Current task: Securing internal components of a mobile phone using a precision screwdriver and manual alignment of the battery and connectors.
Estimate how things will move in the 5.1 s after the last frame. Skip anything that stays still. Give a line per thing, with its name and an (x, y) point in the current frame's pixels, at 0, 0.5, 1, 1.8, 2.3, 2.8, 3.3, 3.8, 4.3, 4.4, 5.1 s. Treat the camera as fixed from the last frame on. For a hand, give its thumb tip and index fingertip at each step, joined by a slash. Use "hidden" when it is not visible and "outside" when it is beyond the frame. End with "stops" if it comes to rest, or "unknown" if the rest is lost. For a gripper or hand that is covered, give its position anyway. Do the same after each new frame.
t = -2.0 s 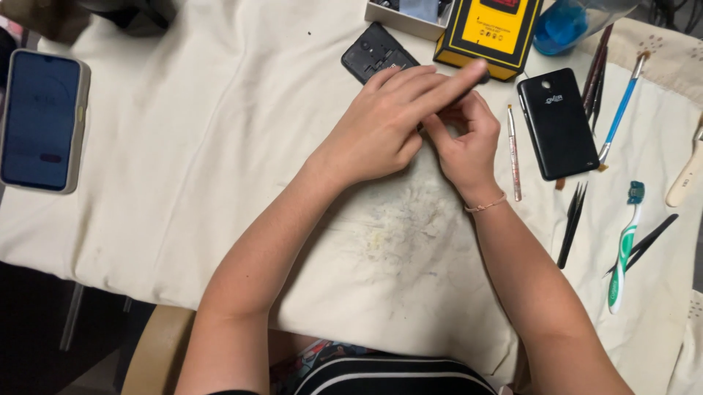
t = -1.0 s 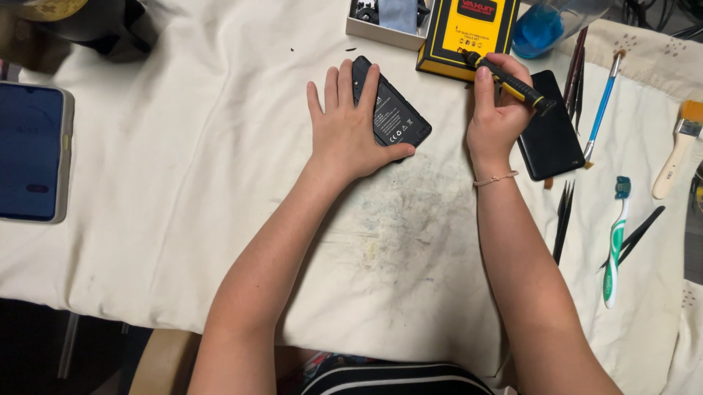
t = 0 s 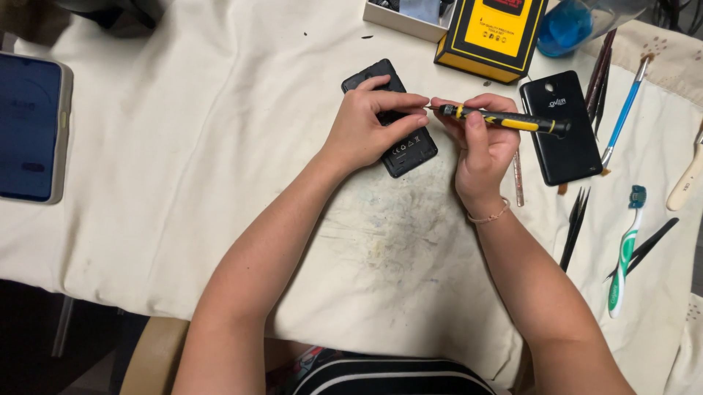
yellow and black precision screwdriver: (501, 118) (501, 119) (500, 113) (501, 110) (495, 112) (459, 117) hidden hidden hidden hidden hidden
left hand: (428, 121)/(429, 101) (424, 118)/(428, 111) (420, 120)/(423, 118) (426, 132)/(368, 55) (426, 131)/(371, 56) (414, 118)/(427, 56) (449, 139)/(472, 116) (455, 143)/(489, 123) (453, 143)/(481, 121) (446, 138)/(479, 121) (456, 153)/(481, 136)
right hand: (474, 108)/(471, 104) (472, 112)/(469, 108) (457, 104)/(458, 107) (472, 115)/(470, 127) (465, 114)/(463, 127) (427, 124)/(425, 129) (439, 138)/(438, 127) (447, 128)/(453, 130) (444, 139)/(445, 117) (455, 143)/(451, 141) (447, 158)/(433, 129)

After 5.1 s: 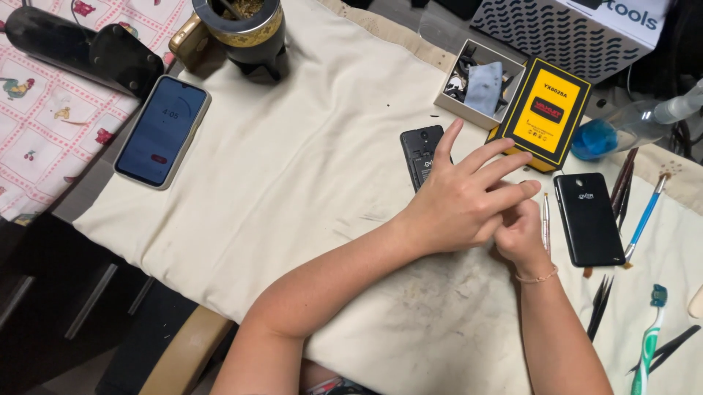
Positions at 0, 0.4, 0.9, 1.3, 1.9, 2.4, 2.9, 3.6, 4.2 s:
black phone with exposed battery: (433, 170) (433, 170) (439, 171) (451, 170) (452, 162) (454, 165) (466, 169) (448, 159) (449, 196)
yellow and black precision screwdriver: hidden hidden hidden hidden hidden hidden (538, 195) (566, 170) (556, 167)
left hand: (507, 201)/(530, 190) (511, 198)/(525, 198) (495, 195)/(521, 188) (497, 194)/(519, 185) (501, 219)/(507, 208) (486, 191)/(515, 191) (475, 188)/(464, 133) (462, 192)/(438, 145) (467, 220)/(444, 189)
right hand: (489, 212)/(480, 187) (485, 205)/(480, 189) (491, 204)/(494, 199) (486, 208)/(482, 200) (476, 203)/(484, 210) (482, 205)/(483, 207) (518, 188)/(533, 192) (551, 158)/(563, 156) (537, 157)/(548, 152)

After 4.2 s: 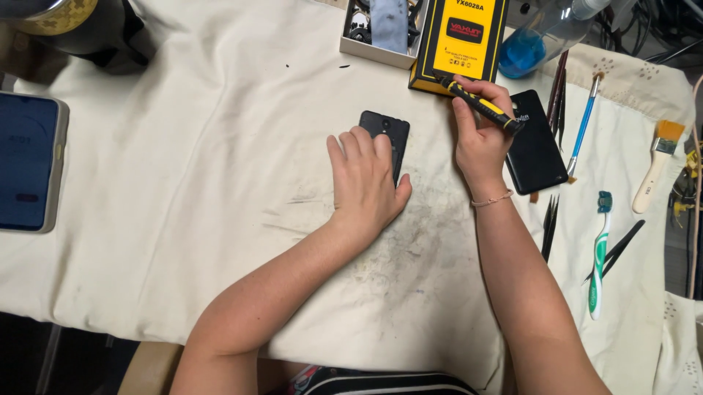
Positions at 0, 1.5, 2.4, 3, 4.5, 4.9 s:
black phone with exposed battery: (377, 160) (391, 187) (391, 187) (391, 183) (358, 154) (365, 152)
yellow and black precision screwdriver: (479, 103) (465, 118) (464, 130) (487, 118) (426, 145) (415, 156)
left hand: (405, 180)/(373, 153) (399, 129)/(400, 125) (396, 134)/(396, 130) (391, 246)/(354, 156) (331, 201)/(312, 141) (335, 198)/(317, 140)
right hand: (458, 96)/(468, 88) (451, 118)/(450, 112) (427, 125)/(446, 124) (461, 111)/(470, 114) (394, 146)/(407, 146) (383, 160)/(394, 161)

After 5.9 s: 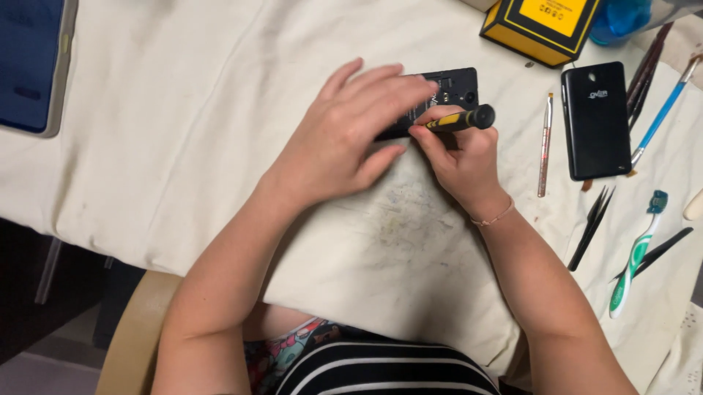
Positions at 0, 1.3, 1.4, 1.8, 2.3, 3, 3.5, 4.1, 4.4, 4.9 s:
yellow and black precision screwdriver: (453, 122) hidden hidden hidden hidden hidden hidden hidden hidden (579, 84)
left hand: (397, 144)/(428, 92) (394, 120)/(461, 114) (384, 113)/(470, 115) (395, 118)/(477, 124) (385, 116)/(475, 119) (390, 116)/(471, 122) (384, 123)/(470, 126) (389, 122)/(472, 119) (382, 133)/(474, 118) (418, 145)/(418, 72)
right hand: (418, 125)/(424, 125) (428, 127)/(437, 98) (424, 123)/(438, 127) (420, 134)/(432, 121) (427, 128)/(424, 126) (431, 127)/(423, 127) (418, 127)/(423, 129) (417, 126)/(418, 118) (420, 125)/(438, 132) (567, 67)/(570, 58)

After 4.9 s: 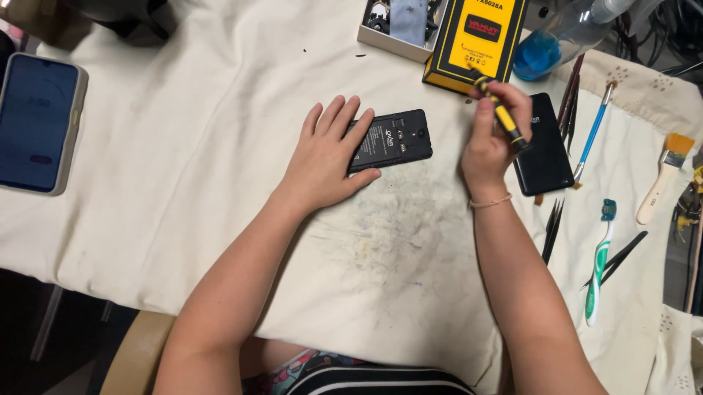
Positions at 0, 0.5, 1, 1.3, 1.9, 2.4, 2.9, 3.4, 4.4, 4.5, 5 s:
yellow and black precision screwdriver: (500, 110) (489, 92) (483, 91) (488, 104) (439, 141) (439, 138) (439, 140) (441, 139) (443, 136) (441, 138) (447, 136)
left hand: (380, 174)/(371, 113) (380, 172)/(372, 112) (378, 172)/(371, 112) (383, 173)/(371, 113) (377, 151)/(377, 141) (373, 148)/(376, 139) (374, 147)/(375, 142) (374, 149)/(374, 146) (375, 153)/(374, 151) (375, 155)/(374, 154) (381, 154)/(379, 154)
right hand: (486, 98)/(489, 90) (478, 85)/(482, 70) (472, 85)/(476, 69) (474, 89)/(487, 81) (420, 140)/(423, 135) (418, 138)/(422, 132) (415, 140)/(420, 135) (417, 137)/(423, 135) (409, 137)/(412, 138) (407, 138)/(411, 142) (427, 133)/(420, 137)

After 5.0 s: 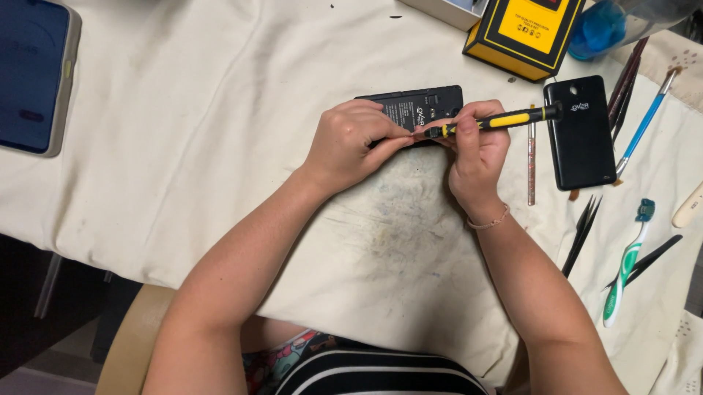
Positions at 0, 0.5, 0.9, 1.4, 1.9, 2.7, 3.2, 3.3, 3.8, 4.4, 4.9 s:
yellow and black precision screwdriver: (490, 122) (488, 126) (478, 132) (489, 124) (533, 100) (518, 104) (513, 113) (513, 114) (507, 111) (482, 116) (487, 111)
left hand: (411, 136)/(410, 136) (408, 138)/(407, 138) (403, 136)/(401, 136) (425, 141)/(418, 106) (369, 164)/(365, 95) (368, 154)/(366, 88) (368, 153)/(368, 86) (366, 152)/(368, 85) (365, 151)/(362, 82) (365, 150)/(363, 80) (474, 126)/(502, 108)
right hand: (468, 116)/(458, 120) (460, 118)/(457, 120) (434, 125)/(449, 129) (442, 120)/(448, 119) (495, 91)/(494, 103) (466, 101)/(468, 114) (472, 98)/(469, 105) (472, 100)/(469, 103) (458, 110)/(455, 118) (439, 116)/(441, 121) (455, 123)/(454, 138)

